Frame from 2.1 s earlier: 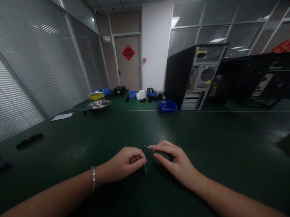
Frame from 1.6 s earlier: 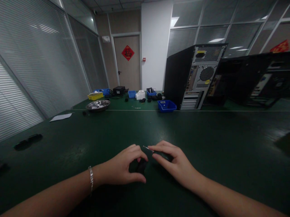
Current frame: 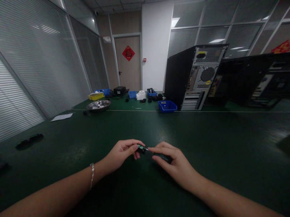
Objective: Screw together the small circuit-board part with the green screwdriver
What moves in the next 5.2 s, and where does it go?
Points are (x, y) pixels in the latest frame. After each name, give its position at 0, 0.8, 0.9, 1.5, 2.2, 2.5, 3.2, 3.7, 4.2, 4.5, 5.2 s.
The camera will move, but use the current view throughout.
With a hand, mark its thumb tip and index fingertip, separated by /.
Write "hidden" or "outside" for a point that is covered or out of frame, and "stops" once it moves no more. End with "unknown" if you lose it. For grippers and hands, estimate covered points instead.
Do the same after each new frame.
green-handled screwdriver: (161, 156) (161, 156) (161, 156) (160, 157) (161, 153) (161, 154) (155, 181) (159, 172) (159, 172) (159, 171) (160, 166)
small green circuit board: (141, 148) (142, 148) (142, 148) (141, 151) (145, 167) (147, 181) (148, 171) (148, 164) (148, 164) (148, 164) hidden
small black plastic housing: (142, 150) (144, 149) (144, 149) (144, 150) (140, 166) (142, 166) (142, 154) (142, 153) (146, 160) (145, 161) (123, 127)
left hand: (139, 146)/(144, 146) (140, 148)/(145, 145) (140, 150)/(144, 145) (140, 151)/(144, 146) (146, 161)/(149, 161) (148, 175)/(154, 166) (142, 166)/(145, 149) (143, 166)/(146, 149) (148, 173)/(150, 155) (148, 172)/(150, 156) (124, 129)/(125, 122)
right hand: (155, 157)/(147, 148) (155, 157)/(148, 146) (155, 157)/(148, 147) (155, 159)/(147, 149) (156, 154)/(150, 146) (156, 155)/(149, 148) (147, 195)/(149, 177) (154, 172)/(147, 163) (154, 170)/(146, 160) (153, 169)/(144, 159) (156, 167)/(146, 154)

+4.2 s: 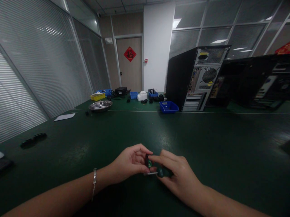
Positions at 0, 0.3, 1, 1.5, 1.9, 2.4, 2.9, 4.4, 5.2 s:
green-handled screwdriver: (160, 172) (160, 171) (161, 167) (162, 171) (162, 171) (162, 160) (159, 156) stops
small green circuit board: (150, 164) (149, 164) hidden hidden hidden hidden hidden (140, 148) (139, 147)
small black plastic housing: (147, 160) (147, 161) (125, 127) (101, 121) (111, 123) (129, 132) (142, 146) (139, 147) (142, 149)
left hand: (150, 173)/(152, 156) (150, 172)/(152, 156) (126, 130)/(127, 123) (102, 123)/(103, 119) (111, 124)/(111, 120) (128, 131)/(132, 127) (142, 149)/(145, 139) (142, 151)/(146, 146) (142, 151)/(146, 146)
right hand: (156, 171)/(148, 161) (155, 170)/(146, 159) (157, 167)/(148, 155) (159, 175)/(150, 171) (159, 175)/(151, 171) (155, 164)/(151, 164) (150, 159)/(149, 157) (154, 156)/(147, 148) (154, 157)/(146, 148)

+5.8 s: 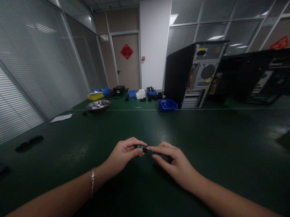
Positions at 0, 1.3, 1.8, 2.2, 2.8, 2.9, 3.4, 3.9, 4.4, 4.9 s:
green-handled screwdriver: (161, 156) (160, 155) (160, 154) (160, 155) (160, 157) (161, 156) (161, 154) (162, 153) (161, 153) (157, 168)
small green circuit board: (140, 147) (138, 145) (139, 146) (141, 147) (142, 147) (142, 147) (141, 145) (147, 164) (156, 170) (153, 167)
small black plastic housing: (143, 149) (140, 145) (141, 146) (141, 148) (143, 148) (143, 148) (142, 147) (143, 166) (143, 164) (142, 151)
left hand: (143, 151)/(148, 146) (141, 147)/(140, 141) (144, 151)/(147, 145) (143, 149)/(147, 145) (141, 148)/(146, 145) (141, 148)/(146, 146) (140, 143)/(141, 143) (147, 163)/(152, 158) (148, 182)/(148, 162) (144, 161)/(146, 145)
right hand: (154, 156)/(147, 147) (155, 156)/(148, 146) (155, 155)/(148, 146) (155, 155)/(148, 146) (155, 157)/(147, 148) (155, 158)/(147, 148) (156, 154)/(149, 145) (156, 153)/(150, 144) (156, 155)/(150, 147) (161, 177)/(155, 169)

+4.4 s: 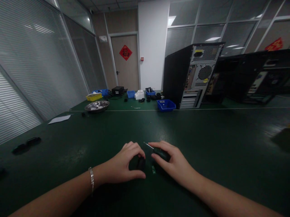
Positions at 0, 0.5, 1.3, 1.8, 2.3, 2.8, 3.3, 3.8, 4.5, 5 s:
green-handled screwdriver: (159, 153) (155, 168) (158, 160) (159, 159) (158, 164) (159, 163) (162, 155) (161, 155) (155, 158) (155, 156)
small green circuit board: (154, 170) (151, 167) (147, 161) (147, 161) hidden hidden hidden hidden hidden (148, 159)
small black plastic housing: (141, 164) (140, 151) (144, 161) (144, 160) (145, 161) (143, 151) (89, 125) (99, 124) (145, 157) (146, 159)
left hand: (146, 182)/(146, 162) (142, 161)/(144, 145) (150, 179)/(146, 160) (151, 177)/(147, 158) (151, 178)/(149, 160) (146, 156)/(147, 146) (85, 124)/(90, 121) (99, 121)/(101, 120) (152, 162)/(151, 139) (114, 169)/(120, 150)
right hand: (154, 155)/(148, 147) (159, 177)/(153, 169) (151, 166)/(152, 165) (151, 166)/(152, 162) (152, 168)/(155, 169) (152, 166)/(152, 167) (156, 158)/(154, 157) (155, 160)/(153, 159) (148, 164)/(143, 154) (149, 162)/(146, 158)

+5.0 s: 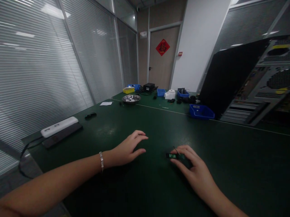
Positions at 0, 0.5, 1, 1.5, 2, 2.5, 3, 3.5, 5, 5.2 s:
green-handled screwdriver: (181, 157) (179, 155) (180, 157) (178, 156) (178, 156) (181, 157) (177, 160) (176, 163) (201, 171) (203, 169)
small green circuit board: (173, 156) (171, 154) (172, 155) (170, 154) (171, 153) (172, 153) (167, 162) (161, 162) stops
small black plastic housing: (171, 156) (169, 154) (171, 155) (168, 154) (169, 153) (170, 153) (167, 162) (162, 160) (164, 167) (163, 165)
left hand: (145, 151)/(150, 140) (106, 155)/(114, 144) (104, 160)/(113, 144) (88, 135)/(87, 123) (91, 133)/(95, 121) (162, 161)/(165, 149) (163, 158)/(167, 157) (164, 167)/(166, 162) (167, 169)/(171, 161) (165, 167)/(170, 159)
right hand: (174, 159)/(171, 155) (171, 158)/(170, 153) (173, 160)/(172, 152) (169, 159)/(169, 153) (170, 160)/(171, 152) (171, 158)/(171, 154) (166, 163)/(169, 160) (166, 167)/(165, 156) (199, 175)/(192, 163) (202, 174)/(196, 162)

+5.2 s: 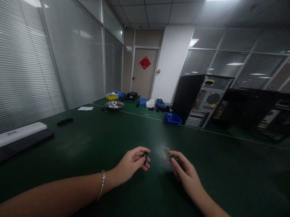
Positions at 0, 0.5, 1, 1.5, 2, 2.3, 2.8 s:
green-handled screwdriver: (173, 157) (173, 158) (168, 168) (166, 171) stops
small green circuit board: (145, 156) (150, 155) (151, 158) (148, 160) stops
small black plastic housing: (146, 159) (151, 157) (152, 158) (149, 161) stops
left hand: (148, 159)/(151, 153) (154, 158)/(155, 151) (154, 166)/(157, 154) (151, 166)/(154, 159) stops
right hand: (172, 159)/(169, 154) (171, 157)/(168, 154) (164, 169)/(158, 160) (164, 174)/(157, 163) (161, 173)/(154, 163) stops

